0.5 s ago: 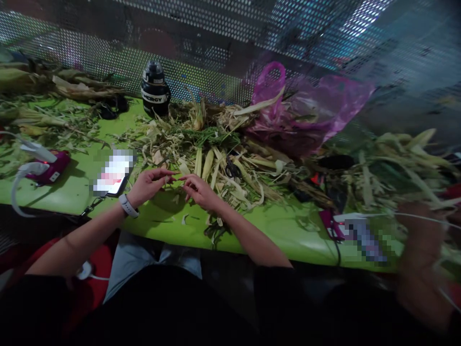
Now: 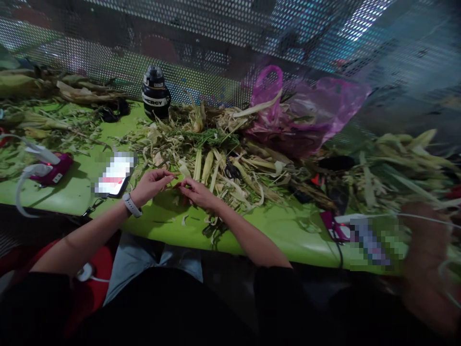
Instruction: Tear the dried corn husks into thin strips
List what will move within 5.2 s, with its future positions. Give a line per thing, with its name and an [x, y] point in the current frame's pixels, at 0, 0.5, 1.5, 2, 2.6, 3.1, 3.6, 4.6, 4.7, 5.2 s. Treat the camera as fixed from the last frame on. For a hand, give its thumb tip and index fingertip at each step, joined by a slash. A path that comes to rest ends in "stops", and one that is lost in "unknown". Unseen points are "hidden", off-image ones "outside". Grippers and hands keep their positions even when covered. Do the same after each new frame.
small pale corn husk piece: [177, 182] [179, 181] [182, 185] [182, 186] [183, 185] [185, 188] [182, 191] stops
left hand: [175, 178]/[175, 179] [176, 176]/[181, 163] [182, 183]/[167, 178] [181, 189]/[177, 188] [184, 189]/[173, 195] [182, 189]/[174, 192] stops
right hand: [179, 189]/[182, 191] [179, 192]/[180, 192] [182, 183]/[185, 185] [180, 185]/[184, 185] [185, 186]/[185, 183] [191, 189]/[188, 190] [224, 188]/[217, 190] [188, 195]/[190, 187] [189, 190]/[191, 189] [190, 196]/[195, 196]

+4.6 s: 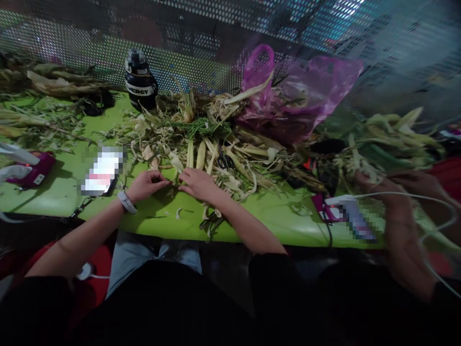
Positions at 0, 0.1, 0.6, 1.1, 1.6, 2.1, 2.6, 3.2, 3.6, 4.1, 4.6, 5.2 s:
small pale corn husk piece: [175, 183] [174, 183] [176, 185] [174, 179] [184, 169] [179, 168] [164, 144] [162, 150] [160, 149] [160, 150] [157, 146] [157, 142]
black-handled scissors: [224, 158] [224, 158] [224, 158] [224, 158] [224, 158] [224, 158] [224, 158] [224, 158] [224, 158] [219, 158] [242, 163] [178, 162]
left hand: [171, 183]/[165, 185] [171, 183]/[165, 185] [171, 182]/[165, 185] [168, 179]/[164, 184] [168, 184]/[166, 154] [174, 176]/[170, 177] [165, 144]/[162, 148] [164, 151]/[162, 154] [161, 149]/[160, 152] [160, 149]/[159, 152] [156, 147]/[157, 149] [156, 150]/[153, 140]
right hand: [180, 188]/[182, 181] [181, 184]/[183, 183] [181, 189]/[187, 189] [178, 176]/[187, 184] [187, 163]/[194, 173] [189, 156]/[196, 163] unknown

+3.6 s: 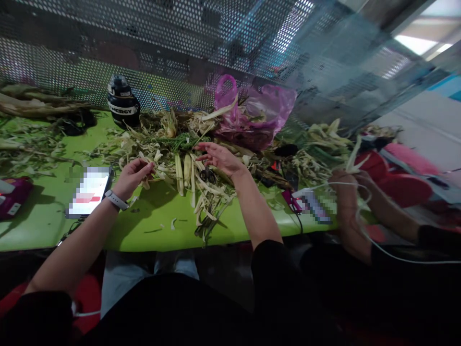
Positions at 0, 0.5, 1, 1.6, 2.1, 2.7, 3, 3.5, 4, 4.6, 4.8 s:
black-handled scissors: [205, 172] [207, 169] [226, 171] [178, 178] [173, 180] [172, 180] [179, 178] [178, 180] [177, 181] [177, 180] [181, 175]
left hand: [154, 165]/[152, 168] [153, 165]/[152, 168] [149, 164]/[149, 165] [149, 167]/[145, 157] [151, 170]/[148, 160] [154, 174]/[152, 163] stops
right hand: [206, 150]/[200, 150] [207, 179]/[212, 180] [229, 179]/[231, 170] [189, 184]/[182, 191] [180, 187]/[176, 192] [177, 188]/[176, 192] [186, 188]/[183, 189] [187, 182]/[180, 193] [184, 182]/[177, 194] [180, 182]/[178, 191] [182, 178]/[180, 186]

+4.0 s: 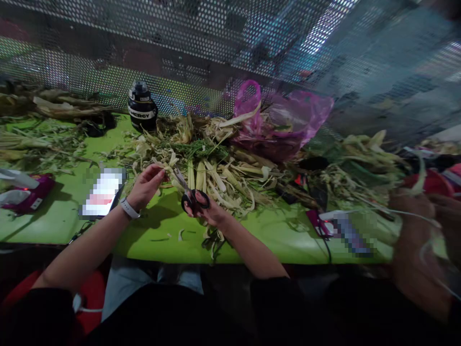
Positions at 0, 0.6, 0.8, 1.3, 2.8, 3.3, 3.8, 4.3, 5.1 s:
small pale corn husk piece: [168, 170] [170, 173] [168, 172] [169, 172] [172, 175] [166, 170] [170, 174] [174, 177] [179, 187]
black-handled scissors: [188, 192] [188, 190] [193, 185] [194, 191] [194, 191] [195, 192] [189, 191] [191, 189] [204, 191]
left hand: [165, 175]/[163, 171] [168, 176]/[166, 172] [164, 174]/[163, 169] [166, 175]/[165, 171] [168, 177]/[170, 174] [163, 173]/[160, 166] [169, 177]/[165, 172] [171, 179]/[167, 173] [175, 189]/[179, 189]
right hand: [195, 192]/[187, 204] [191, 192]/[188, 200] [194, 187]/[191, 195] [189, 200]/[195, 195] [188, 197]/[198, 197] [189, 198]/[195, 199] [187, 194]/[188, 200] [185, 194]/[192, 198] [207, 199]/[209, 201]

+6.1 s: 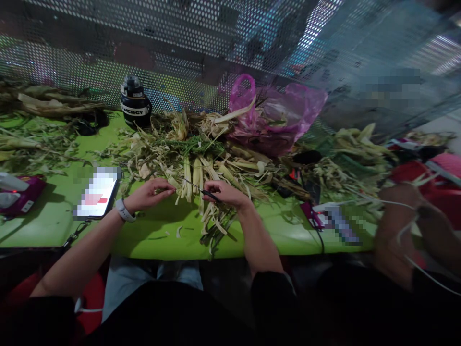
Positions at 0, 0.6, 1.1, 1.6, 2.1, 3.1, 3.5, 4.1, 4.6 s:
small pale corn husk piece: [177, 190] [167, 169] [162, 171] [168, 177] [170, 183] [166, 176] stops
black-handled scissors: [202, 191] [194, 191] [179, 206] stops
left hand: [174, 194]/[178, 193] [159, 173]/[159, 163] [155, 171]/[154, 166] [174, 187]/[172, 179] [175, 192]/[172, 195] [162, 173]/[163, 176] [164, 176]/[164, 165] [170, 184]/[167, 179] [168, 182]/[166, 173]
right hand: [201, 200]/[208, 197] [192, 196]/[198, 193] [186, 205]/[187, 199] [167, 172]/[178, 179] [170, 182]/[183, 185] [171, 177]/[171, 179] stops

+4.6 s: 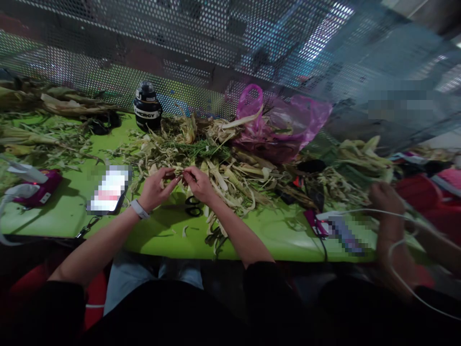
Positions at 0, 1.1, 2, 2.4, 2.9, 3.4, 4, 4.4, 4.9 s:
small pale corn husk piece: [180, 175] [179, 173] [184, 169] [193, 164] [181, 211] hidden hidden hidden hidden
long yellow-green corn husk: [192, 178] [192, 178] [192, 178] [192, 178] [192, 178] [192, 178] [192, 176] [184, 174] [185, 169]
left hand: [179, 181]/[176, 173] [176, 177]/[174, 170] [178, 180]/[178, 169] [180, 180]/[179, 179] [179, 180]/[178, 182] [179, 181]/[178, 182] [182, 184]/[180, 184] [186, 185]/[185, 186] [185, 188]/[182, 183]
right hand: [183, 174]/[182, 176] [184, 171]/[182, 175] [189, 166]/[188, 168] [197, 161]/[196, 162] [187, 205]/[187, 206] [207, 158]/[194, 156] [189, 179]/[196, 182] [184, 171]/[188, 176] [179, 182]/[182, 176]

